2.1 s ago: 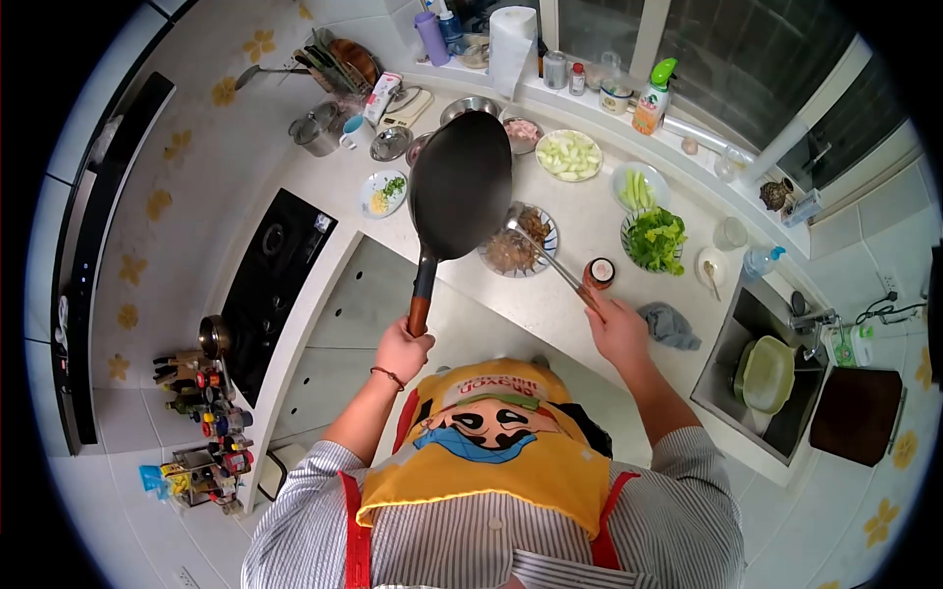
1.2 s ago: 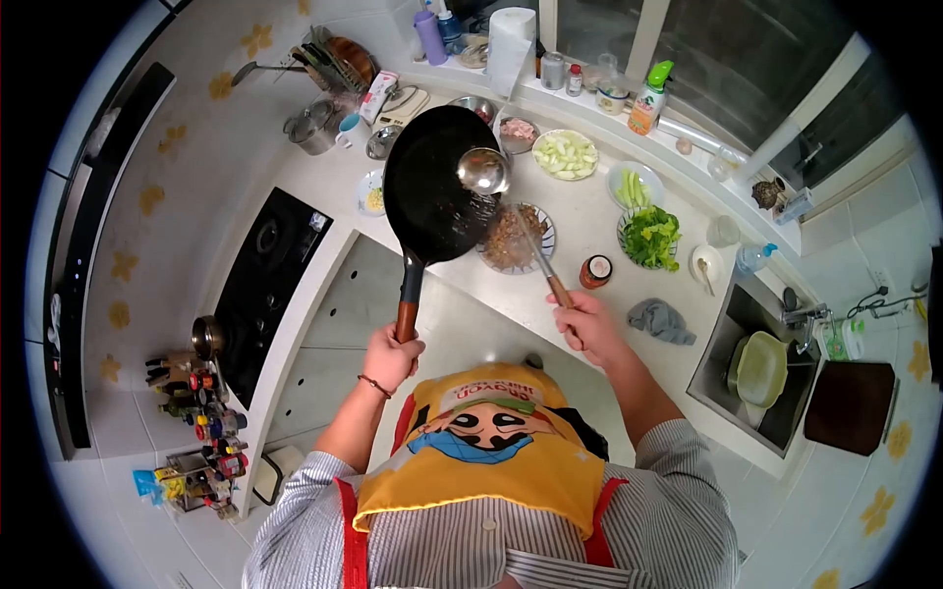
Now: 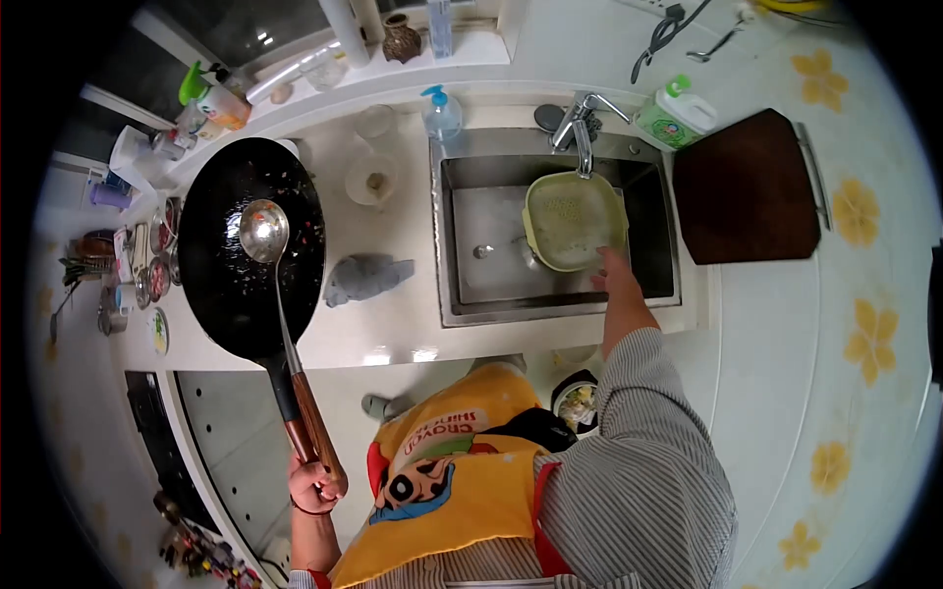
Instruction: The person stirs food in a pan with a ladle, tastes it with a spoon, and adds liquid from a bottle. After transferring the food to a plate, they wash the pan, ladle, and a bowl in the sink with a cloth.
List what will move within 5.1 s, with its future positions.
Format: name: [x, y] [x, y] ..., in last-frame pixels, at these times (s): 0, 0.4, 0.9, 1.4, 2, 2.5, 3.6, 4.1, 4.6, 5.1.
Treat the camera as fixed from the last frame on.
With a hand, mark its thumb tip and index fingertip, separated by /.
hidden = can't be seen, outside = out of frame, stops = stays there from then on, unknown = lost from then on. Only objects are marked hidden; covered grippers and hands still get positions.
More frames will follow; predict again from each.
black wok with wooden handle: [252, 250] [377, 244] [440, 248] [505, 234] [550, 242] [551, 246] [548, 245] [550, 246] [535, 230] [535, 230]
steel ladle with wooden handle: [284, 324] [388, 328] [445, 308] [511, 270] [545, 268] [530, 275] [529, 275] [530, 262] [525, 270] [520, 278]
green plastic colander basin: [575, 221] [572, 221] [591, 231] [652, 245] [663, 246] [657, 235] [681, 211] [684, 221] [523, 271] [359, 284]
grey cloth: [365, 278] [365, 278] [365, 278] [365, 278] [365, 278] [365, 278] [365, 278] [365, 278] [351, 295] [301, 316]
left hand: [320, 467]/[318, 451] [420, 458]/[415, 440] [436, 426]/[434, 417] [451, 366]/[449, 362] [491, 315]/[484, 316] [475, 299]/[462, 299] [470, 314]/[460, 302] [456, 325]/[453, 305] [334, 309]/[339, 301] [302, 353]/[304, 336]
right hand: [599, 251]/[604, 258] [597, 254]/[595, 252] [632, 263]/[630, 258] [694, 291]/[691, 289] [712, 286]/[710, 275] [705, 267]/[708, 248] [741, 249]/[755, 209] [742, 256]/[758, 228] [577, 330]/[576, 319] [401, 316]/[412, 307]

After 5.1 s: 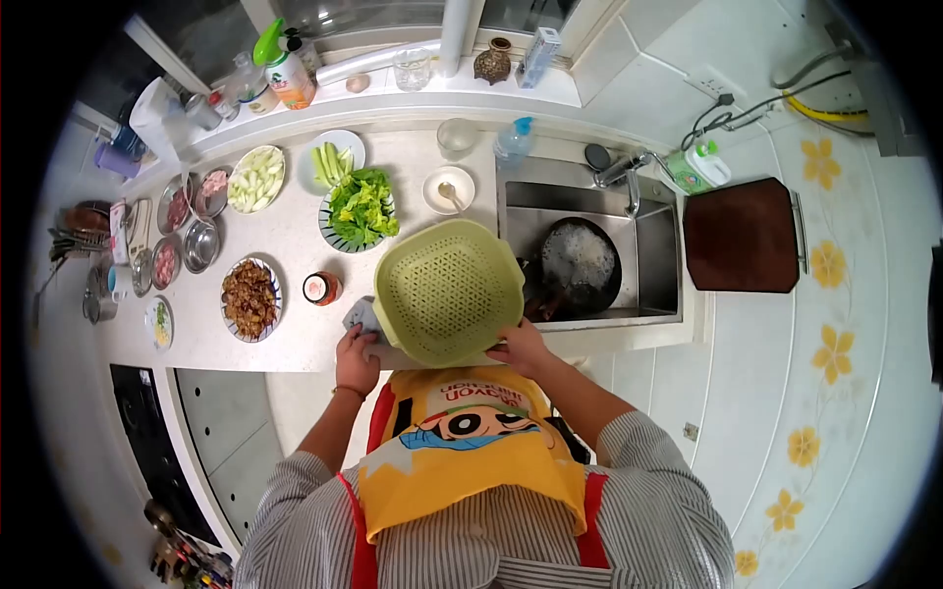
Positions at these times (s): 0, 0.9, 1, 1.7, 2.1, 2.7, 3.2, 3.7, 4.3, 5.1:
black wok with wooden handle: [576, 268] [576, 268] [576, 268] [576, 268] [605, 265] [603, 269] [565, 255] [569, 250] [594, 256] [573, 253]
steel ladle with wooden handle: [553, 297] [553, 297] [554, 287] [555, 280] [601, 275] [602, 263] [616, 285] [608, 261] [635, 226] [635, 226]
left hand: [372, 356]/[375, 339] [549, 327]/[544, 303] [546, 326]/[539, 304] [534, 318]/[524, 307] [595, 336]/[588, 337] [629, 329]/[628, 338] [591, 347]/[576, 345] [598, 364]/[582, 353] [606, 332]/[602, 335] [573, 306]/[579, 318]
right hand: [496, 324]/[497, 316] [607, 288]/[603, 284] [594, 306]/[590, 300] [575, 324]/[570, 299] [649, 309]/[644, 298] [660, 283]/[655, 279] [673, 294]/[667, 290] [665, 270]/[666, 268] [675, 165]/[670, 171] [602, 214]/[595, 215]

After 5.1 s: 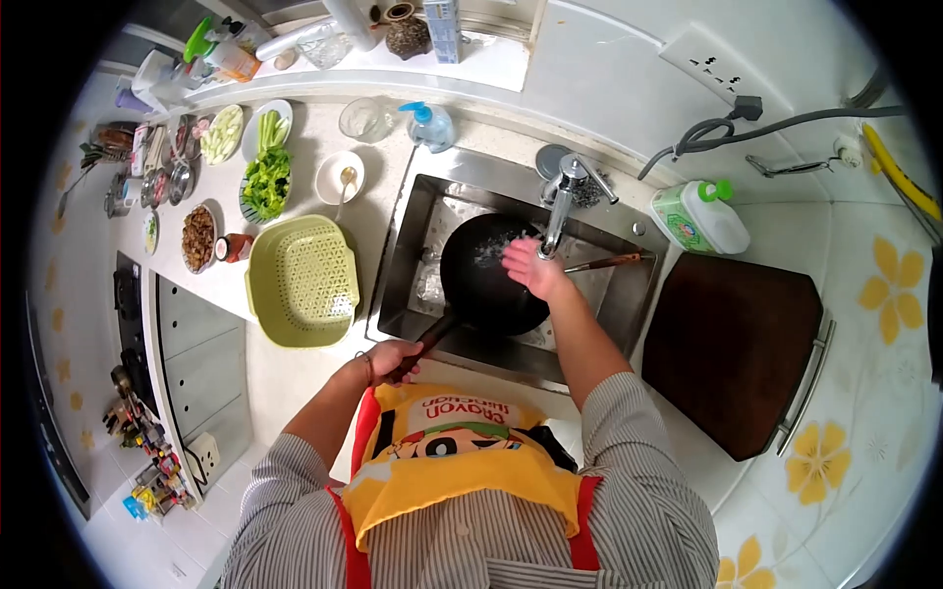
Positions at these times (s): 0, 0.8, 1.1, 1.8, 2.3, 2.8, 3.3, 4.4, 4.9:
small white bowl: [340, 178] [340, 178] [340, 178] [404, 214] [540, 270] [574, 319] [570, 317] [570, 317] [565, 325]
small metal spoon: [345, 188] [345, 188] [345, 188] [401, 228] [526, 284] [507, 273] [523, 285] [601, 291] [600, 298]
left hand: [419, 343]/[430, 357] [401, 360]/[394, 348] [377, 370]/[373, 338] [338, 388]/[347, 373] [529, 293]/[527, 315] [510, 277]/[504, 282] [522, 303]/[524, 284] [524, 268]/[529, 263] [507, 295]/[508, 287]
right hand: [528, 239]/[522, 238] [519, 253]/[519, 261] [433, 224]/[442, 231] [424, 219]/[428, 213] [558, 279]/[558, 272] [586, 324]/[590, 314] [566, 303]/[562, 301] [592, 305]/[592, 311] [584, 322]/[586, 311]

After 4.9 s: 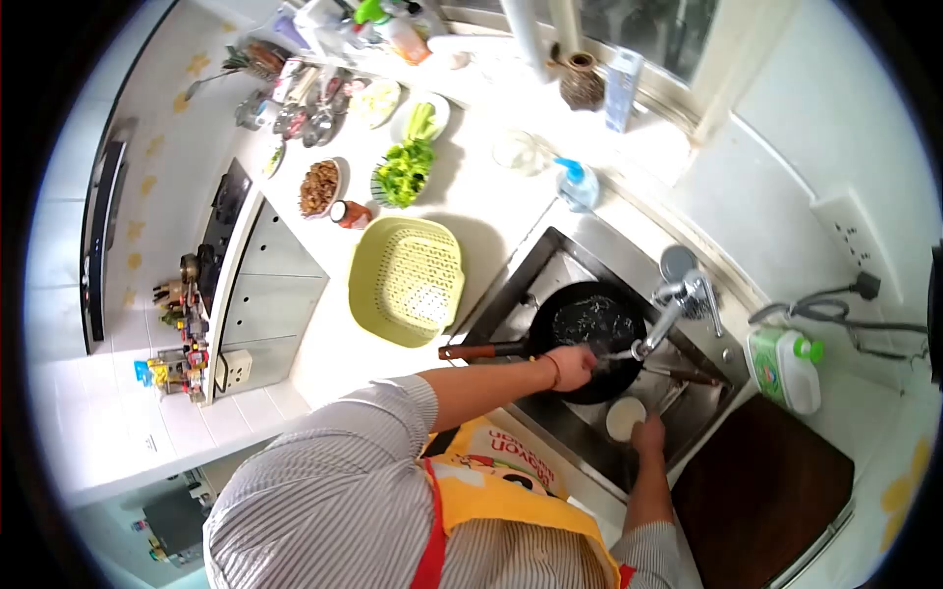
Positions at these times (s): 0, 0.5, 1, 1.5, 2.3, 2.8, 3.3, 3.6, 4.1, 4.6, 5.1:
small white bowl: [625, 418] [629, 352] [599, 351] [576, 353] [556, 401] [544, 428] [562, 415] [568, 423] [594, 414] [590, 397] [566, 428]
left hand: [587, 374]/[591, 365] [617, 367]/[620, 360] [592, 359]/[596, 327] [576, 368]/[572, 325] [564, 415]/[560, 362] [566, 393]/[564, 372] [572, 384]/[572, 364] [575, 386]/[572, 370] [569, 404]/[584, 380] [566, 399]/[580, 370] [573, 410]/[581, 408]
right hand: [643, 422]/[648, 412] [640, 369]/[654, 350] [668, 363]/[671, 361] [769, 360]/[746, 356] [782, 387]/[761, 408] [519, 458]/[536, 425] [529, 455]/[542, 425] [547, 451]/[557, 424] [588, 416]/[595, 403] [595, 397]/[603, 379] [577, 437]/[606, 406]

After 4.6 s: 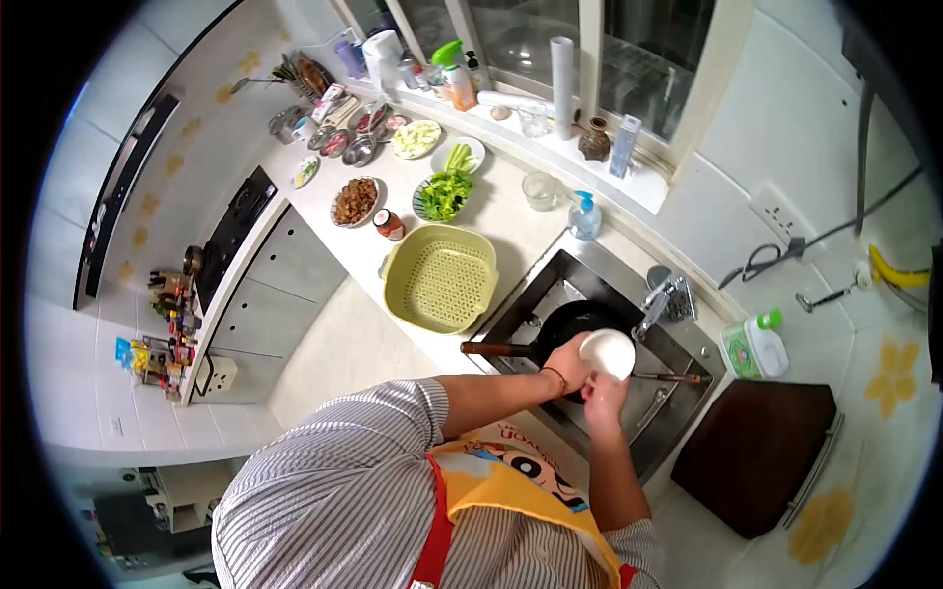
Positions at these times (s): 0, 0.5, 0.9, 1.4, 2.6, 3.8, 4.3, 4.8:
grey cloth: hidden hidden hidden hidden [394, 219] [506, 222] [498, 220] [498, 220]
small white bowl: [607, 355] [598, 363] [597, 373] [591, 352] [597, 377] [612, 360] [619, 366] [625, 348]
left hand: [588, 360]/[596, 339] [595, 365]/[600, 367] [592, 355]/[597, 370] [575, 349]/[580, 349] [395, 233]/[393, 222] [515, 227]/[514, 214] [613, 365]/[611, 363] [617, 337]/[618, 340]
right hand: [607, 366]/[612, 353] [606, 373]/[627, 342] [630, 358]/[616, 369] [598, 358]/[611, 344] [594, 382]/[599, 380] [623, 371]/[622, 361] [631, 379]/[633, 367] [680, 310]/[688, 326]

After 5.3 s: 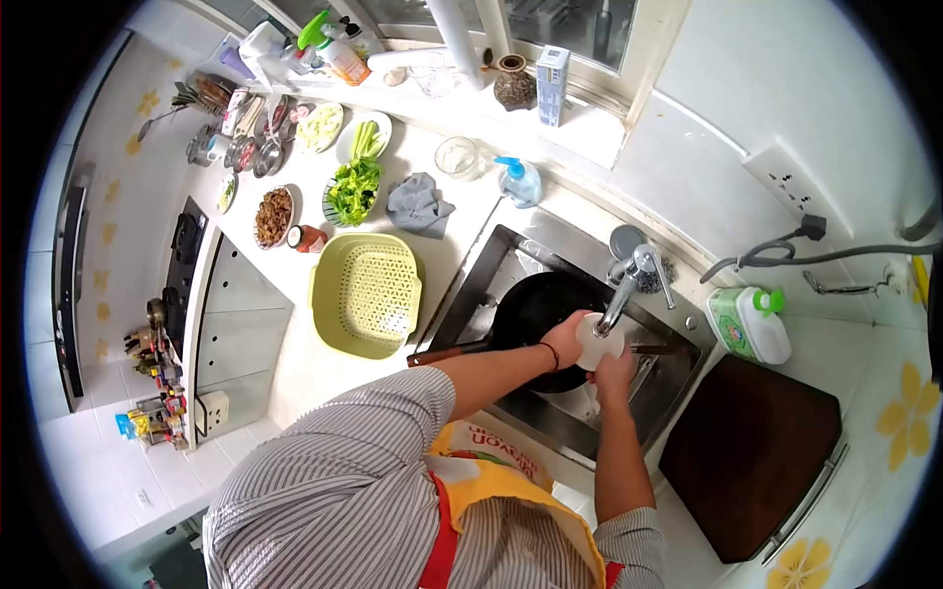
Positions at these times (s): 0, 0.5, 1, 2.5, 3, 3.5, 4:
small white bowl: [597, 342] [582, 337] [577, 353] [581, 344] [580, 340] [575, 345] [572, 323]
left hand: [582, 333]/[594, 315] [575, 349]/[565, 326] [581, 329]/[584, 324] [575, 339]/[574, 333] [569, 340]/[567, 334] [565, 331]/[572, 319] [556, 326]/[552, 310]
right hand: [607, 357]/[607, 336] [579, 346]/[580, 340] [595, 360]/[593, 335] [601, 358]/[603, 331] [587, 355]/[595, 333] [588, 354]/[594, 339] [575, 319]/[586, 317]

